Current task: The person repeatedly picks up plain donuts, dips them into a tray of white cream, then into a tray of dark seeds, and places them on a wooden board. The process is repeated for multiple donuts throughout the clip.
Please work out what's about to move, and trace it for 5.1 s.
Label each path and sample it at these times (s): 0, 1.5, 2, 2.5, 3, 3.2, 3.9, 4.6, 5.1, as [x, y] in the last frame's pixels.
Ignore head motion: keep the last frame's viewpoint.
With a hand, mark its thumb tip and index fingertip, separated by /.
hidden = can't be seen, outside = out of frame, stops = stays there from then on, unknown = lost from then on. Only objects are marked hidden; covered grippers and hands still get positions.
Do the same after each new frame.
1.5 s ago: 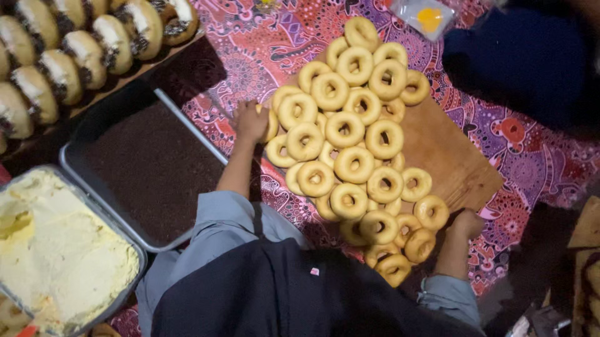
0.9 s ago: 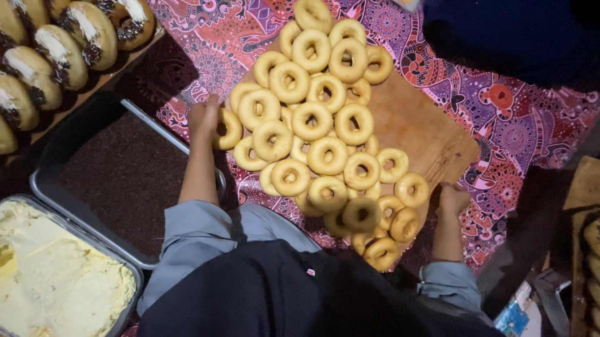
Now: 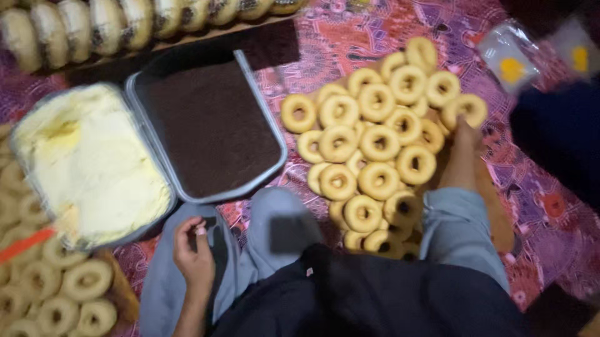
orange-handled spatula: [49, 233] [79, 193] [89, 116] [161, 156] [182, 188] [168, 199] [133, 183] [153, 148] [148, 146]
golden ring donut: [464, 112] [171, 277] [147, 288] [144, 289] [153, 282] [155, 280] [154, 284] [159, 281] [163, 280]
golden ring donut: hidden [234, 248] [211, 262] [208, 266] [220, 260] stops
left hand: [200, 228]/[198, 220] [146, 271]/[172, 241] [134, 287]/[179, 240] [130, 291]/[172, 239] [139, 284]/[182, 235] [139, 283]/[183, 235] [138, 285]/[183, 236] [145, 284]/[188, 238] [148, 283]/[191, 238]
right hand: [476, 110]/[499, 119] [90, 213]/[97, 202] [120, 115]/[126, 110] [193, 166]/[192, 162] [200, 206]/[201, 204] [180, 212]/[186, 211] [164, 199]/[148, 185] [178, 175]/[163, 156] [168, 171]/[148, 152]

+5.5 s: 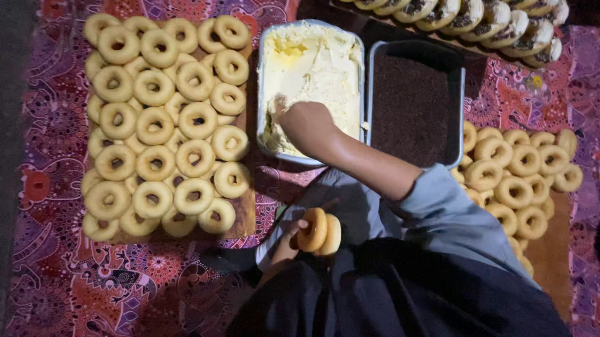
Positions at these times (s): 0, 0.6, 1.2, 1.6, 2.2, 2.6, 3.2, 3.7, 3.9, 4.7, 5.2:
orange-handled spatula: [280, 105] [257, 109] stops
golden ring donut: [312, 229] [300, 202] [334, 202] [357, 203] [359, 108] [372, 152] [315, 103] [317, 110] [287, 165] [352, 191] [341, 197]
golden ring donut: [330, 235] [286, 207] [308, 194] [307, 193] [339, 218] [340, 217] [294, 191] [287, 176] [286, 184] [352, 207] [340, 189]
left hand: [304, 223]/[321, 222] [291, 201]/[292, 192] [291, 190]/[302, 182] [291, 193]/[306, 177] [319, 202]/[332, 218] [319, 199]/[332, 215] [268, 191]/[284, 177] [260, 177]/[278, 163] [260, 175]/[279, 160] [345, 220]/[346, 192] [321, 188]/[345, 180]
right hand: [294, 126]/[293, 126] [258, 109]/[266, 69] [347, 229]/[374, 175] [352, 231]/[339, 199] [366, 128]/[362, 117] [399, 157]/[374, 140] [313, 121]/[313, 105] [310, 133]/[306, 121] [305, 189]/[295, 166] [356, 230]/[362, 205] [366, 240]/[364, 217]

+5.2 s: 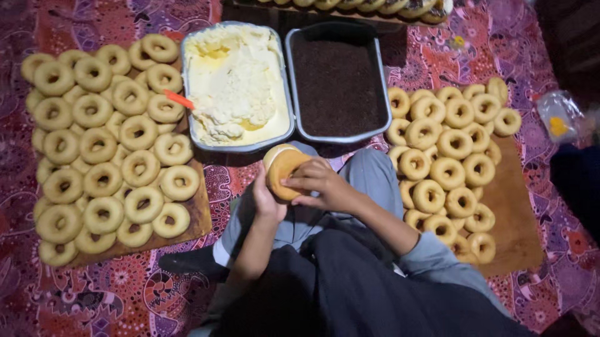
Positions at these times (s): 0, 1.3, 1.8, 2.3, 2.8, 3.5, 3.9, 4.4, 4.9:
golden ring donut: [290, 174] [444, 170] [543, 274] [545, 259] stops
golden ring donut: [277, 163] [303, 181] [335, 168] [358, 171] [356, 147] [381, 135] [537, 230] [552, 254] [548, 241]
golden ring donut: hidden [491, 257] [491, 257] [491, 257] [491, 257] [491, 257] [491, 257] [491, 257] [520, 248]
left hand: [258, 165]/[281, 154] [284, 172]/[301, 168] [324, 156]/[340, 153] [349, 159]/[367, 157] [315, 168]/[321, 167] [294, 169]/[305, 163] [301, 164]/[312, 159] [312, 160]/[322, 156] [312, 161]/[322, 157]
right hand: [301, 201]/[291, 178] [463, 183]/[462, 177] [563, 285]/[563, 279] [578, 259]/[567, 259] [373, 130]/[364, 133] [404, 127]/[396, 121] [555, 242]/[567, 240] [580, 266]/[585, 264] [523, 249]/[535, 255]

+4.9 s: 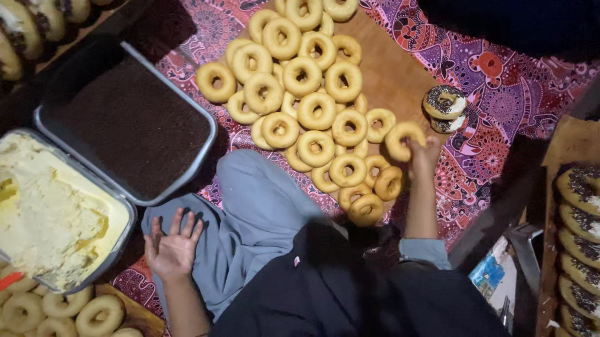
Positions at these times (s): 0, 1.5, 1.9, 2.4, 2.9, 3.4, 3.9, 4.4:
golden ring donut: [405, 141] [108, 245] [93, 244] [71, 276] [73, 278] [81, 272] [106, 255] [186, 225]
golden ring donut: [349, 127] [17, 211] outside [25, 220] [40, 315] [75, 274] [114, 240] [147, 139]
left hand: [144, 236]/[156, 218] [133, 237]/[114, 239] [81, 260]/[81, 233] [51, 306]/[50, 279] [55, 300]/[64, 268] [65, 293]/[70, 262] [72, 274]/[86, 240] [163, 235]/[179, 214]
right hand: [410, 137]/[423, 134] [38, 215]/[20, 206] [15, 237]/outside [45, 233]/[22, 228] [68, 301]/[27, 315] [89, 294]/[77, 269] [144, 246]/[97, 231] [154, 150]/[147, 139]

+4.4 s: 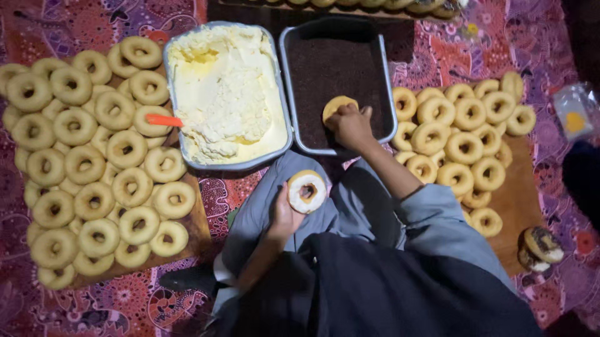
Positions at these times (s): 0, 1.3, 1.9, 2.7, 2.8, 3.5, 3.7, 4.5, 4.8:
golden ring donut: [306, 191] [341, 180] [344, 181] [360, 197] [357, 166] [374, 127] [449, 158] [532, 197] [540, 191]
golden ring donut: [340, 112] [549, 231] [546, 222] stops
left hand: [283, 185]/[304, 179] [343, 173]/[359, 168] [346, 175]/[361, 169] [360, 173]/[366, 171] [332, 168]/[343, 167] [293, 170]/[304, 163] [293, 168]/[307, 160] [310, 160]/[321, 154] [310, 160]/[321, 154]
right hand: [337, 123]/[336, 112] [541, 258]/[599, 249] [534, 234]/[591, 224] [388, 179]/[372, 182] [378, 150]/[366, 151] [397, 121]/[388, 114] [477, 167]/[474, 156] [537, 191]/[541, 189] [521, 185]/[562, 177]

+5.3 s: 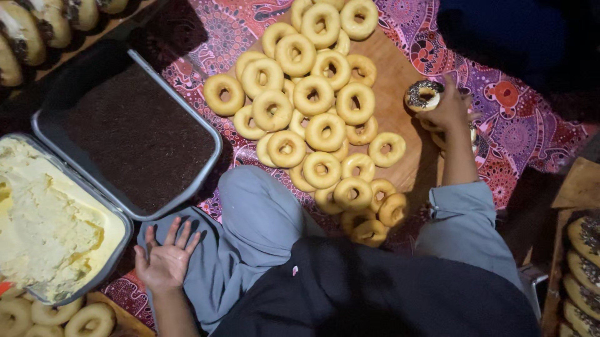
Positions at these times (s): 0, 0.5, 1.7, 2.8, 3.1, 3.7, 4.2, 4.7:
golden ring donut: [354, 103] [353, 97] [114, 288] [110, 270] [100, 281] [104, 272] [165, 239] [165, 244]
golden ring donut: [313, 95] [313, 95] [126, 270] [48, 241] [72, 276] [105, 240] [154, 151] [231, 138]
left hand: [133, 249]/[150, 227] [131, 249]/[146, 227] [80, 309]/[90, 280] [70, 299]/[79, 272] [52, 305]/[67, 279] [53, 303]/[73, 266] [126, 254]/[146, 230] [128, 261]/[144, 240]
right hand: [414, 118]/[445, 74] [357, 99]/[374, 90] [122, 302]/[106, 287] [40, 287]/[14, 283] [76, 314]/[30, 325] [97, 288]/[61, 276] [141, 164]/[133, 151] [240, 132]/[228, 128]

